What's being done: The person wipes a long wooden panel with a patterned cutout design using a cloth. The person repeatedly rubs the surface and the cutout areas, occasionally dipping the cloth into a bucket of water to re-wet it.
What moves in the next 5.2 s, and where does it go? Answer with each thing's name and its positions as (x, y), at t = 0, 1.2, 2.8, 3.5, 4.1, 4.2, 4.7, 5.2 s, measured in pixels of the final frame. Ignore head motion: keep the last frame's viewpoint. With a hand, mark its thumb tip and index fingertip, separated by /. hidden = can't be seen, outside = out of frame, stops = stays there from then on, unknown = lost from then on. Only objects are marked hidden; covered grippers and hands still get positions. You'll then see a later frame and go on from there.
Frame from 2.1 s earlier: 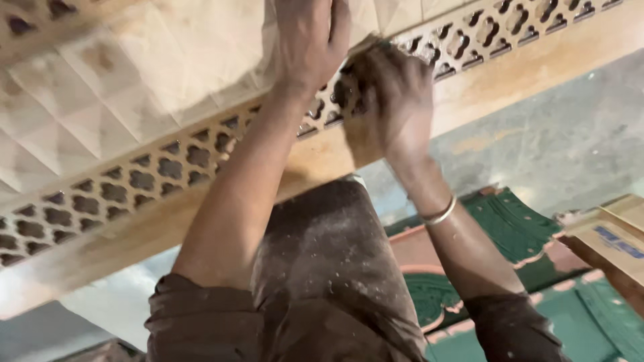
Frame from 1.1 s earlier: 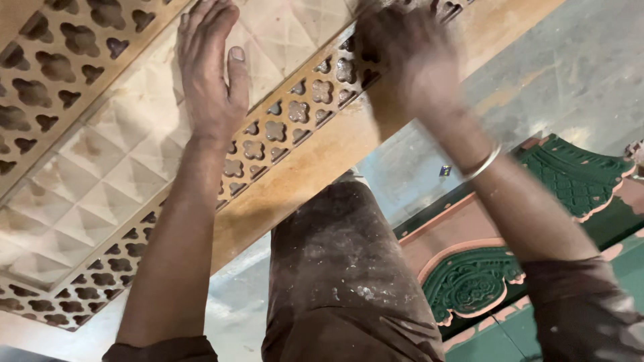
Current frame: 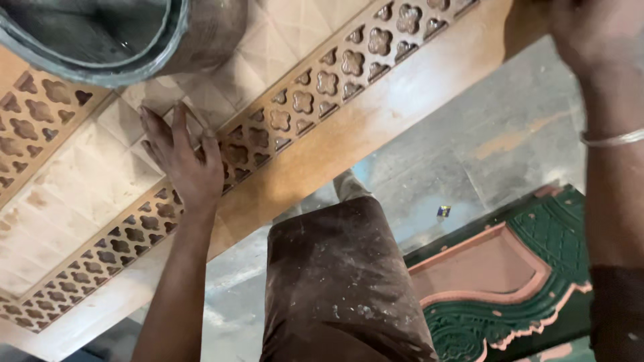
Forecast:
brown patterned cloth: hidden (328, 81) (397, 44) (459, 60) (299, 137) (293, 159) (411, 43) (222, 178)
left hand: (209, 131)/(179, 104) (200, 117)/(164, 92) (293, 117)/(281, 79) (287, 122)/(274, 84) (262, 121)/(258, 82) (261, 122)/(258, 84) (218, 135)/(214, 105) (151, 186)/(132, 165)

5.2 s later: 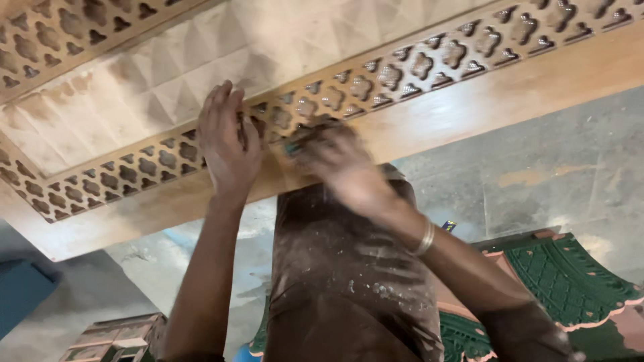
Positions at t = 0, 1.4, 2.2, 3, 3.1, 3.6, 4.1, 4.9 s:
brown patterned cloth: (317, 139) (348, 86) (314, 84) (331, 78) (310, 86) (317, 85) (322, 81) (284, 91)
left hand: (244, 120)/(238, 91) (243, 112)/(223, 78) (220, 104)/(192, 68) (240, 99)/(224, 64) (239, 97)/(225, 64) (239, 98)/(225, 63) (243, 97)/(230, 62) (238, 91)/(222, 58)
right hand: (331, 169)/(306, 147) (341, 105)/(333, 79) (306, 106)/(292, 91) (337, 97)/(324, 73) (310, 103)/(301, 82) (308, 95)/(311, 80) (317, 91)/(321, 76) (283, 97)/(286, 68)

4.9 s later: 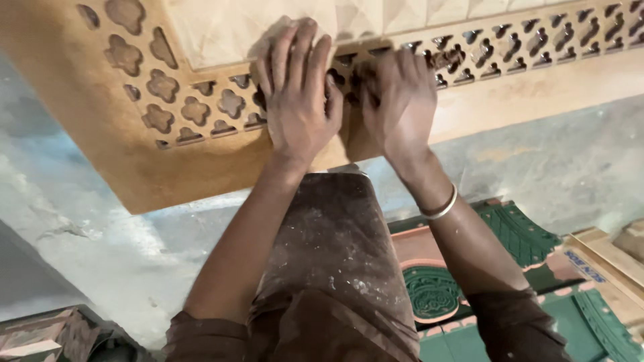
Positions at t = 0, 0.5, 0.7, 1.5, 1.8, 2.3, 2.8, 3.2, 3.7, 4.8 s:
brown patterned cloth: (382, 72) (415, 68) (403, 68) (376, 67) (377, 63) (395, 102) (315, 91) (313, 84) (318, 95) (357, 70)
left hand: (326, 71)/(320, 30) (326, 72)/(322, 37) (322, 76)/(323, 42) (263, 98)/(246, 57) (295, 94)/(276, 47) (271, 108)/(257, 70) (260, 115)/(236, 79) (264, 113)/(243, 78) (266, 112)/(245, 81) (270, 109)/(242, 78)
right hand: (376, 79)/(395, 46) (420, 62)/(422, 52) (393, 91)/(398, 66) (365, 72)/(367, 55) (370, 72)/(373, 47) (407, 82)/(393, 63) (323, 90)/(316, 65) (322, 83)/(312, 65) (306, 100)/(308, 82) (368, 75)/(364, 38)

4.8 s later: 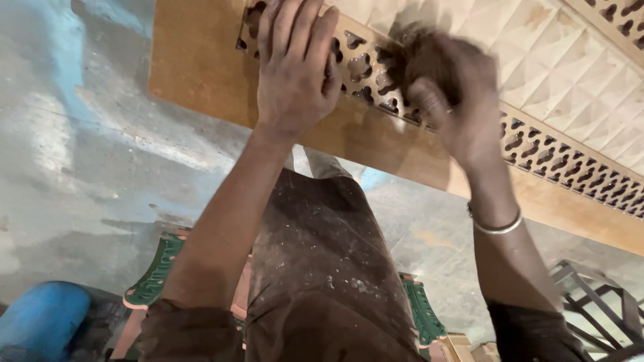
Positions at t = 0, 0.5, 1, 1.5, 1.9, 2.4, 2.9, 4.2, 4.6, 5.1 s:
brown patterned cloth: (428, 62) (355, 38) (375, 60) (406, 78) (408, 72) (422, 84) (418, 87) (431, 93) (412, 83) (417, 76)
left hand: (326, 54)/(328, 7) (312, 45)/outside (324, 44)/outside (374, 11)/outside (379, 7)/outside (379, 11)/outside (385, 11)/outside (373, 20)/outside stops
right hand: (433, 72)/(451, 40) (373, 73)/(359, 42) (368, 111)/(360, 63) (389, 89)/(402, 78) (395, 72)/(420, 63) (406, 96)/(427, 82) (384, 90)/(401, 63) (431, 84)/(437, 73) (403, 83)/(419, 74) (413, 68)/(414, 64)

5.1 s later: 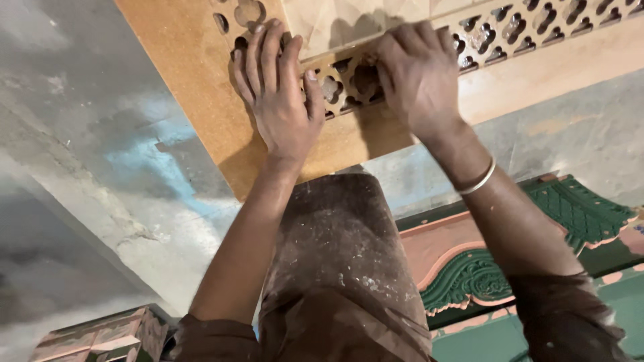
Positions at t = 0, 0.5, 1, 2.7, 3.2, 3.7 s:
brown patterned cloth: (387, 62) (433, 37) (455, 39) (417, 62) (427, 61) (423, 71)
left hand: (306, 70)/(296, 41) (303, 68)/(294, 34) (299, 72)/(294, 26) outside unknown
right hand: (378, 61)/(377, 54) (447, 57)/(450, 10) (483, 41)/(459, 14) (423, 70)/(431, 45) (434, 61)/(436, 51) (439, 73)/(439, 63)

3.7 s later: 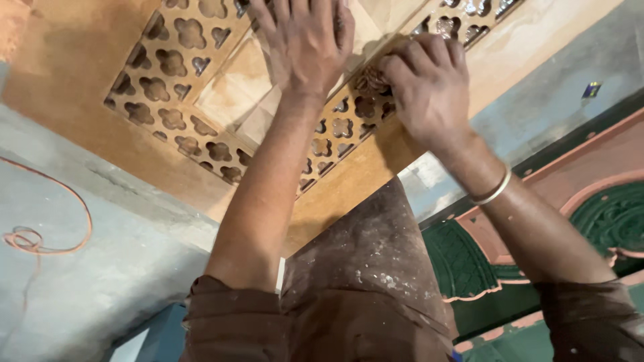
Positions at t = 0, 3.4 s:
brown patterned cloth: (384, 72) (421, 62)
left hand: outside (347, 12)/outside
right hand: (405, 65)/(397, 58) (434, 69)/(444, 53)

